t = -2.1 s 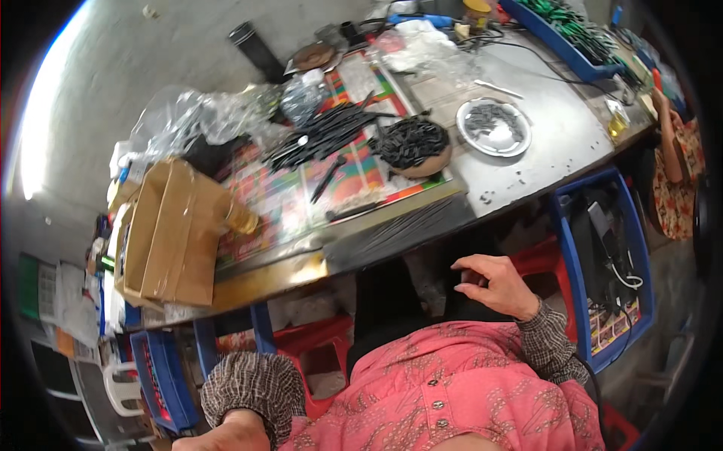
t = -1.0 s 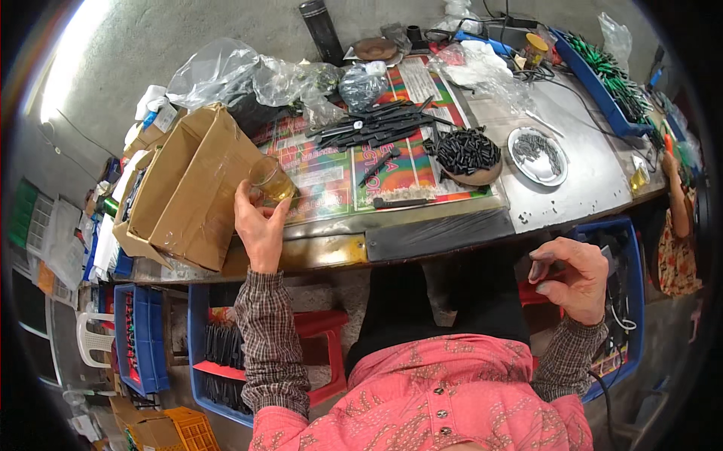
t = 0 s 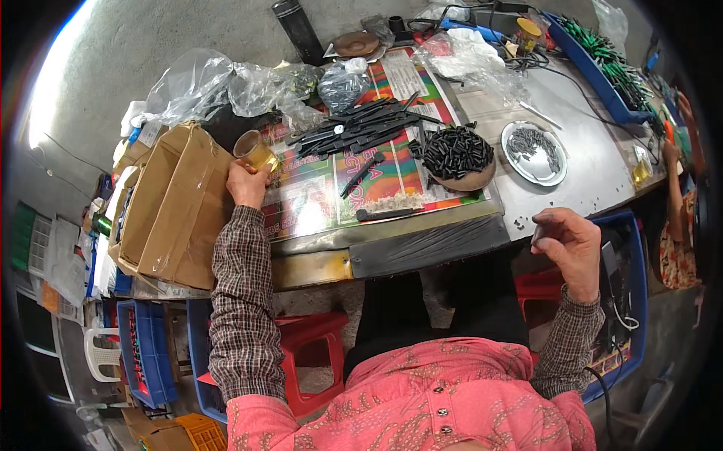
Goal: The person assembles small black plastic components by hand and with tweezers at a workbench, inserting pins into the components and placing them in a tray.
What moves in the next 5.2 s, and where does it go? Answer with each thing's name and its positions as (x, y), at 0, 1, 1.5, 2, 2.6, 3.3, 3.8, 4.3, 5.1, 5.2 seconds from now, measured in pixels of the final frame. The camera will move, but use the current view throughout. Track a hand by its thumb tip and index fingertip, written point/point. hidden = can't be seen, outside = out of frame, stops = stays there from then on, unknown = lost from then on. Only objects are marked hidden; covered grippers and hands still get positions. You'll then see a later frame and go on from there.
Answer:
black tweezers: (360, 176) (346, 179) (309, 200) (345, 198) (333, 207) stops
black tweezers: (385, 213) (385, 213) (385, 213) (385, 213) (399, 215) (395, 222) (421, 265) (442, 291) (442, 304) (442, 304)
left hand: (268, 166)/(248, 164) (336, 190)/(328, 186) (305, 188)/(302, 185) (347, 204)/(350, 188) (392, 220)/(394, 209) (386, 235)/(386, 224) (415, 280)/(419, 269) (434, 305)/(436, 292) (437, 314)/(439, 306) (437, 313)/(441, 305)
right hand: (539, 242)/(538, 218) (513, 206)/(512, 188) (495, 214)/(496, 195) (500, 215)/(500, 200) (485, 201)/(486, 199) (487, 200)/(486, 201) (490, 204)/(489, 195) (476, 268)/(473, 254) (457, 297)/(452, 288) (456, 298)/(451, 290)

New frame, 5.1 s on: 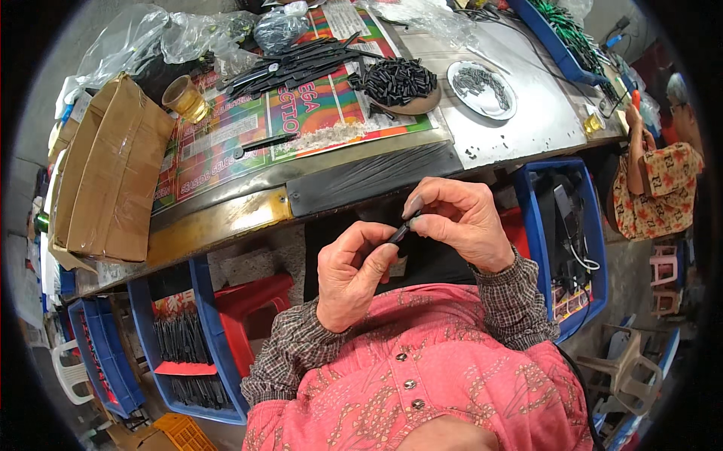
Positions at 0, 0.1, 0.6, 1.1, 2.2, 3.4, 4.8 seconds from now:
left hand: (393, 247)/(395, 239) (394, 247)/(396, 237) (389, 245)/(388, 236) (388, 245)/(385, 234) (393, 248)/(387, 242) (387, 242)/(380, 237) (384, 234)/(377, 231)
right hand: (415, 225)/(408, 213) (414, 225)/(408, 215) (396, 220)/(402, 215) (390, 224)/(395, 218) (395, 228)/(399, 224) (388, 219)/(399, 216) (389, 209)/(396, 209)

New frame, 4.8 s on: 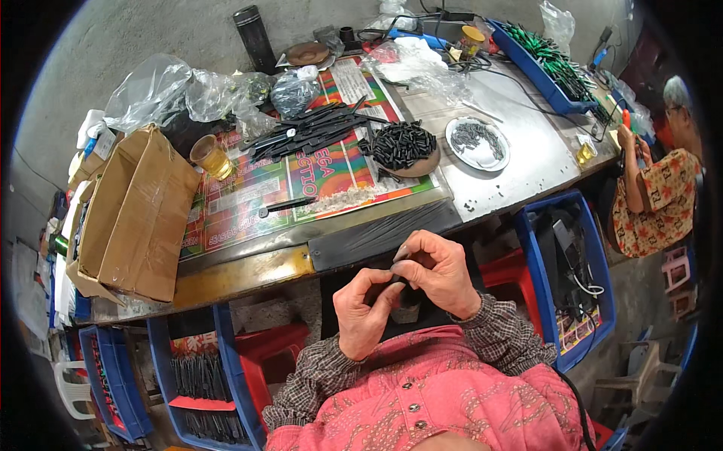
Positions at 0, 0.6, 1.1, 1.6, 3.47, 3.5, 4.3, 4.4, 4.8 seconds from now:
black tweezers: (395, 278) (398, 280) (390, 277) (383, 274) (384, 283) (383, 283) (411, 291) (413, 292) (417, 294)
clear plastic bag: (425, 72) (425, 72) (425, 72) (425, 72) (441, 51) (452, 50) (587, 228) (587, 229) (595, 223)
left hand: (394, 284)/(388, 282) (393, 285)/(388, 285) (393, 283)/(387, 279) (384, 283)/(381, 277) (382, 293)/(380, 287) (382, 294)/(380, 287) (411, 302)/(410, 295) (412, 301)/(411, 296) (416, 303)/(415, 297)
right hand: (397, 264)/(403, 263) (394, 265)/(400, 265) (392, 271)/(398, 264) (432, 183)/(434, 171) (466, 87)/(476, 79) (478, 90)/(489, 80) (585, 261)/(589, 261) (582, 263)/(587, 263) (585, 233)/(594, 222)

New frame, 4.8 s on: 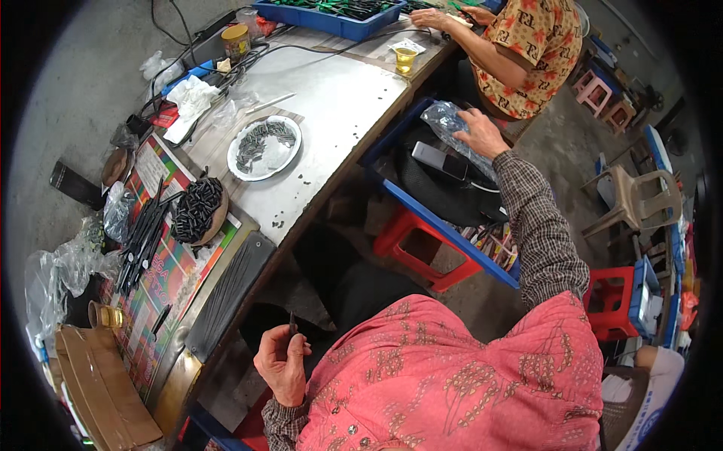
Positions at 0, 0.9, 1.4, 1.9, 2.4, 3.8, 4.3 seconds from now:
black tweezers: (293, 327) (299, 322) (298, 322) (283, 329) (236, 344) (167, 318) (154, 321)
clear plastic bag: (450, 124) (437, 134) (434, 134) (454, 150) stops
left hand: (297, 335)/(294, 331) (302, 331)/(299, 327) (302, 331)/(297, 325) (287, 340)/(283, 333) (239, 353)/(237, 341) (166, 326)/(160, 321) (158, 328)/(153, 324)
right hand: (457, 134)/(462, 116) (442, 147)/(445, 148) (439, 147)/(443, 132) (438, 113)/(442, 101) (297, 138)/(296, 131) (271, 158)/(267, 152) (262, 188)/(255, 181)

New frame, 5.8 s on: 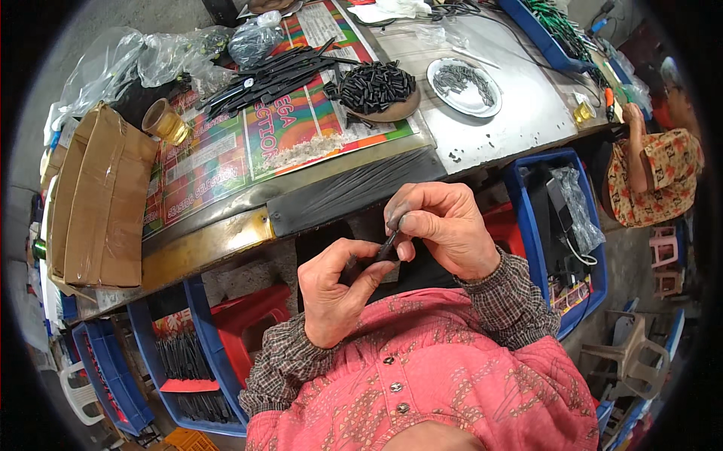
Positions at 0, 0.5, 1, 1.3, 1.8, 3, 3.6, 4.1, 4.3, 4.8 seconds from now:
black tweezers: (352, 269) (356, 271) (358, 271) (360, 271) (357, 266) (346, 254) (339, 250) (341, 249) (342, 249) (356, 258)
black tweezers: (386, 247) (385, 245) (385, 245) (385, 243) (385, 238) (379, 237) (369, 243) (373, 237) (375, 236) (380, 241)
left hand: (387, 263)/(374, 255) (386, 258)/(374, 252) (386, 257)/(373, 253) (384, 257)/(373, 251) (385, 253)/(375, 246) (378, 254)/(383, 250) (368, 249)/(379, 244) (376, 248)/(379, 242) stops
right hand: (404, 220)/(396, 223) (396, 222)/(394, 224) (394, 220)/(392, 225) (392, 220)/(392, 225) (395, 211)/(391, 218) (390, 201)/(387, 208) (412, 176)/(407, 177) (463, 99)/(461, 94) (455, 111)/(459, 109) (376, 227)/(392, 226)

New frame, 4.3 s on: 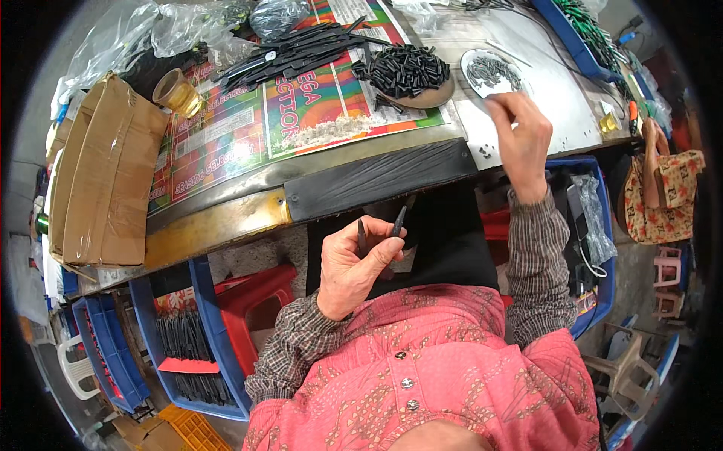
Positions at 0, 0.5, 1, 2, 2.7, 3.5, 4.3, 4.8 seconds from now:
black tweezers: (361, 239) (374, 250) (368, 251) (368, 251) (366, 242) stops
black tweezers: (396, 228) (401, 233) (401, 243) stops
left hand: (398, 241)/(399, 235) (399, 242)/(390, 235) (400, 254)/(394, 248) stops
right hand: (487, 105)/(491, 102) (399, 219)/(415, 219) (398, 228)/(420, 227) (408, 216)/(417, 233) (403, 221)/(412, 227) (411, 211)/(418, 228) stops

